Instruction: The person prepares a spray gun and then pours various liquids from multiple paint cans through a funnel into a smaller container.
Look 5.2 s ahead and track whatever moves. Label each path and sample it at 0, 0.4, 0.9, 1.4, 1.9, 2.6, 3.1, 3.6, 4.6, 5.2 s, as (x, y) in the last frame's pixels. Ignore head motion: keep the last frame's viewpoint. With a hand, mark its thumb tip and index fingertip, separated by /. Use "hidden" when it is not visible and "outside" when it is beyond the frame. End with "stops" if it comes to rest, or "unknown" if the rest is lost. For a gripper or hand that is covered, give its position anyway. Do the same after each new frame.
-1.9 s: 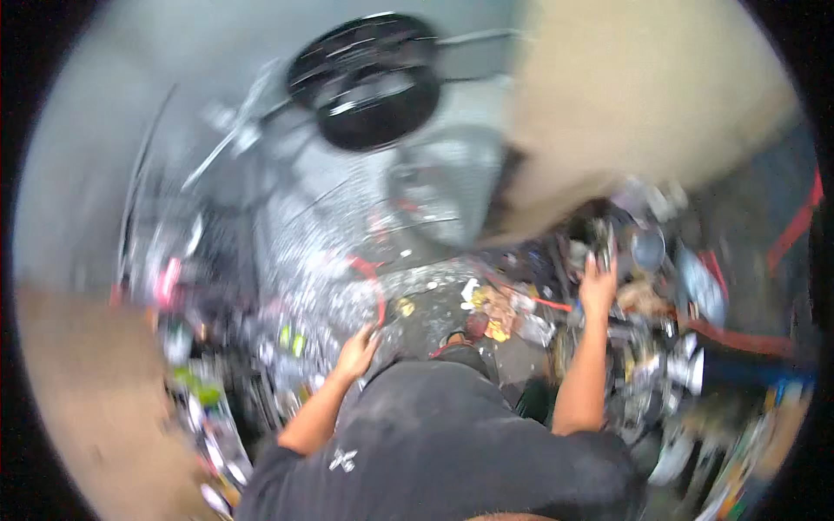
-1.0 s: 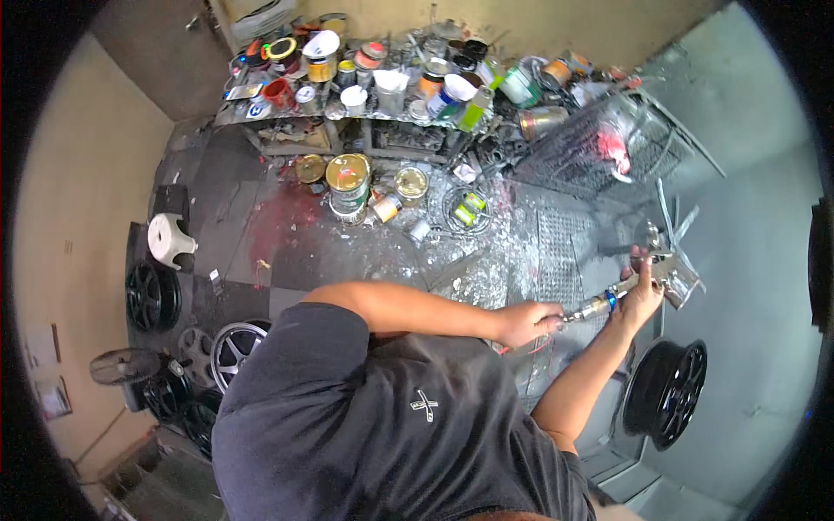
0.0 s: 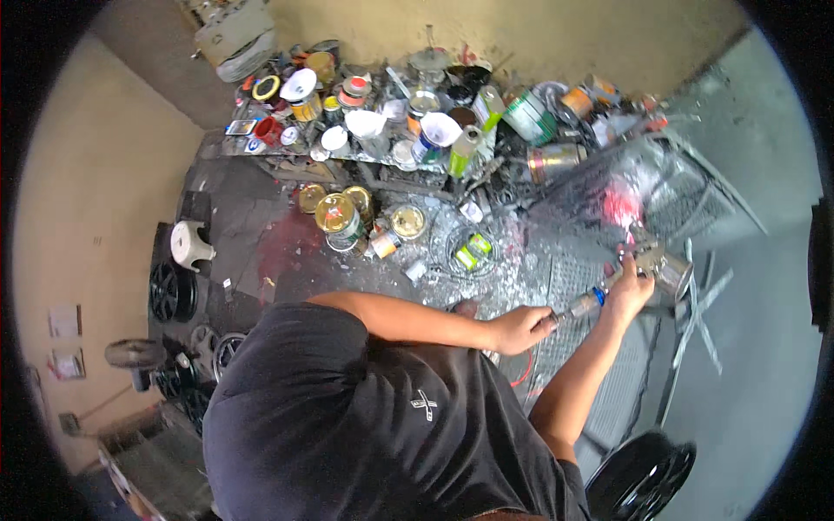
metal spray gun with cup: (653, 264) (616, 231) (672, 233) (674, 231) (643, 236) (657, 234) (644, 166) (656, 173) stops
orange air hose: (528, 370) (543, 345) (539, 353) (538, 349) (539, 358) (532, 357) (485, 223) (515, 194) stops
white paper strainer funnel: (298, 85) (298, 85) (298, 85) (298, 85) (298, 85) (298, 85) (298, 85) (298, 85) (290, 87) (378, 178)
open orange-labelled paint can: (306, 107) (306, 107) (306, 107) (306, 107) (306, 107) (306, 107) (306, 107) (306, 107) (293, 108) (381, 165)
left hand: (553, 328)/(545, 328) (553, 306)/(547, 319) (564, 292)/(572, 284) (569, 275)/(566, 285) (552, 293)/(545, 311) (565, 288)/(563, 282) (400, 323)/(392, 323) (346, 255)/(342, 250) (305, 109)/(282, 101) (371, 210)/(376, 163)
right hand: (627, 253)/(635, 246) (593, 233)/(600, 225) (651, 223)/(656, 218) (651, 219)/(658, 213) (618, 230)/(621, 224) (635, 226)/(641, 221) (651, 148)/(640, 151) (513, 211)/(531, 194) (421, 300)/(434, 294) (371, 226)/(404, 196)

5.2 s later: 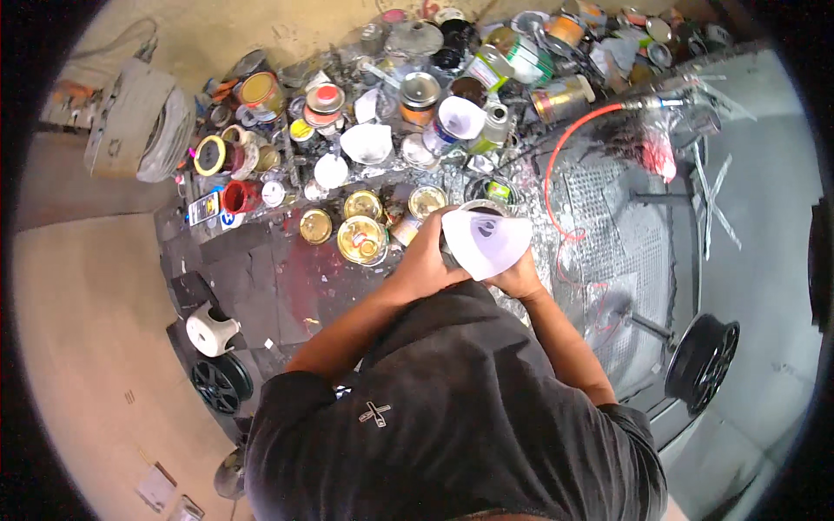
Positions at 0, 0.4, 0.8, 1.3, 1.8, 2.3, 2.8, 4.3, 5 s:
white paper strainer funnel: (486, 242) (532, 250) (507, 196) (541, 179) (697, 145) (727, 121) (728, 121) (720, 117) (720, 117)
open orange-labelled paint can: (480, 221) (517, 268) (541, 257) (584, 244) (663, 201) (749, 166) (745, 131) (756, 153) (425, 212)
left hand: (476, 266)/(450, 206) (490, 260)/(498, 253) (457, 207)/(458, 200) (491, 190)/(492, 185) (659, 135)/(657, 128) (711, 111)/(709, 105) (711, 117)/(709, 111) (492, 341)/(491, 326) (427, 383)/(418, 378)
right hand: (472, 274)/(486, 222) (505, 272)/(529, 243) (523, 275)/(573, 247) (563, 260)/(609, 233) (654, 221)/(687, 198) (738, 183)/(766, 172) (742, 150)/(760, 128) (761, 145)/(754, 140) (431, 236)/(437, 192)

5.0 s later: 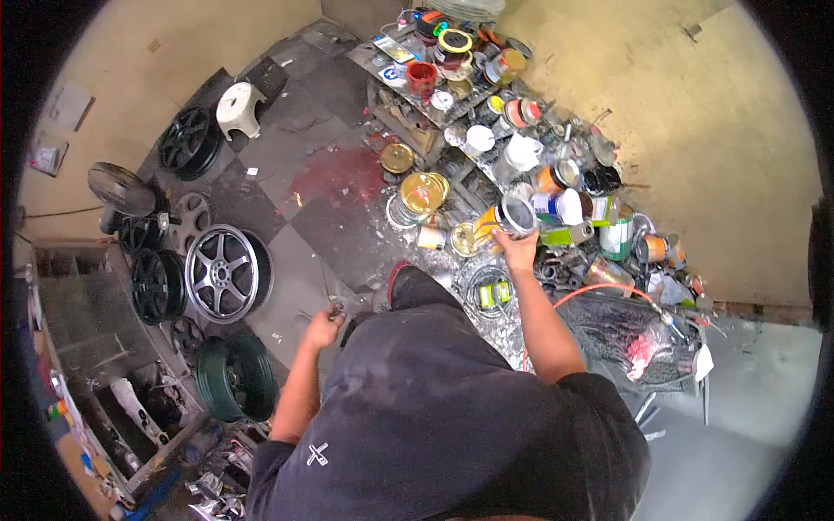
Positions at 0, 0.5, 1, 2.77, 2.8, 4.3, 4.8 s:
open orange-labelled paint can: (508, 218) (494, 92) (475, 79) stops
red paint can marked 397: (453, 47) (453, 47) (453, 47) (462, 59) (464, 60) (287, 243) (295, 264)
strip of yellow masking tape: (455, 40) (455, 40) (455, 40) (467, 55) (470, 56) (281, 241) (289, 265)
left hand: (345, 317)/(338, 309) (319, 341)/(315, 339) (323, 323)/(324, 323) (457, 70)/(479, 47) (459, 72)/(482, 50) (314, 232)/(322, 237) (332, 263)/(332, 260)
right hand: (494, 232)/(523, 220) (477, 108)/(514, 101) (461, 95)/(503, 99) (277, 262)/(282, 268) (281, 247)/(289, 254) (255, 230)/(309, 269) (262, 247)/(311, 295)

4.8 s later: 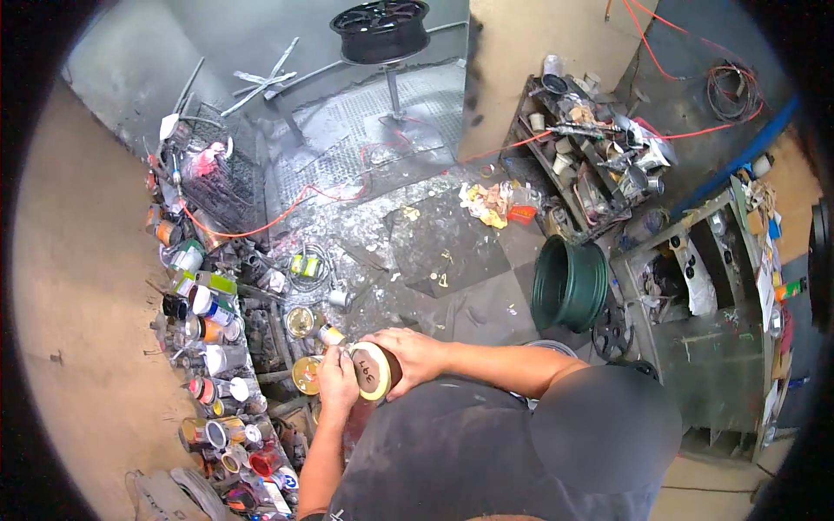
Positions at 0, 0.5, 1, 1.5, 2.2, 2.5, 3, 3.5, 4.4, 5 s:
red paint can marked 397: (374, 370) (351, 349) (382, 371) (420, 370) (378, 375) (411, 342) (392, 362) (352, 374) (394, 215) (426, 176)
strip of yellow masking tape: (367, 371) (349, 348) (387, 370) (414, 368) (400, 354) (386, 395) (444, 333) (473, 299) (502, 195) (518, 166)
left hand: (345, 356)/(346, 358) (311, 357)/(331, 339) (394, 392)/(375, 342) (407, 374)/(412, 333) (355, 357)/(370, 358) (415, 371)/(420, 340) (402, 382)/(377, 345) (319, 370)/(335, 359) (372, 194)/(390, 202) (407, 153)/(417, 162)
right hand: (392, 397)/(364, 339) (362, 386)/(358, 317) (394, 340)/(394, 338) (429, 324)/(424, 328) (430, 359)/(430, 364) (388, 391)/(391, 396) (475, 285)/(485, 287) (469, 314)/(469, 305) (493, 198)/(494, 198) (520, 167)/(522, 168)

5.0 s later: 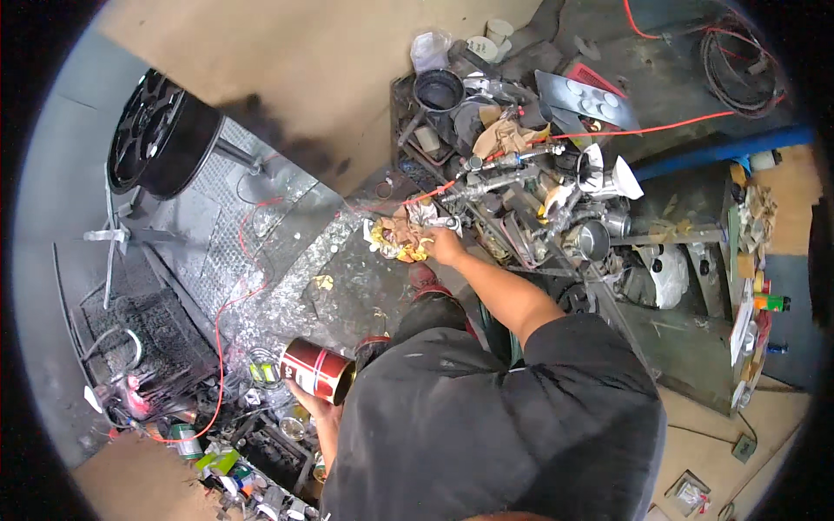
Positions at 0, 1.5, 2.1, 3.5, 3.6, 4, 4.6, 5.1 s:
red paint can marked 397: (317, 371) (301, 418) (371, 493) (351, 503) (353, 504) (355, 504) (364, 520) outside
small metal prying tool: hidden hidden hidden hidden hidden (258, 489) (263, 513) outside
left hand: (284, 379)/(299, 358) (303, 458)/(294, 448) (380, 513)/(360, 494) outside/(365, 499) outside/(365, 499) outside/(366, 500) outside outside
right hand: (422, 246)/(425, 240) (292, 424)/(271, 400) (283, 449)/(286, 442) (265, 477)/(262, 474) (262, 477)/(261, 477) (258, 492)/(256, 490) (260, 516)/(264, 513) outside

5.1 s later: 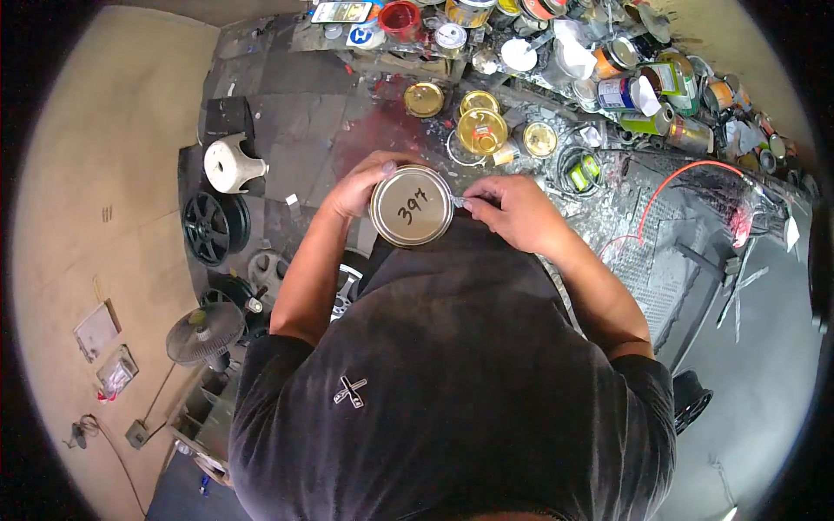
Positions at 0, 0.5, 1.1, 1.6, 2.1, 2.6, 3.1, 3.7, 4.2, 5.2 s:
red paint can marked 397: (412, 206) (404, 199) (402, 202) (416, 205) (429, 213) (435, 215) (429, 207) (427, 208) (415, 191) (408, 196)
small metal prying tool: (460, 202) (451, 197) (450, 201) (463, 197) (477, 202) (479, 205) (473, 192) (474, 193) (460, 190) (449, 197)
left hand: (393, 169)/(427, 169) (390, 164)/(425, 164) (385, 170)/(427, 173) (404, 171)/(440, 174) (426, 182)/(459, 186) (439, 181)/(464, 188) (433, 166)/(454, 173) (431, 168)/(452, 171) (383, 157)/(414, 153) (376, 162)/(407, 162)
right hand: (469, 205)/(470, 200) (462, 195)/(463, 193) (452, 200)/(455, 203) (465, 202)/(471, 200) (471, 200)/(472, 206) (480, 208)/(487, 208) (473, 194)/(480, 193) (462, 184)/(466, 190) (461, 188)/(465, 200) (451, 198)/(461, 209)

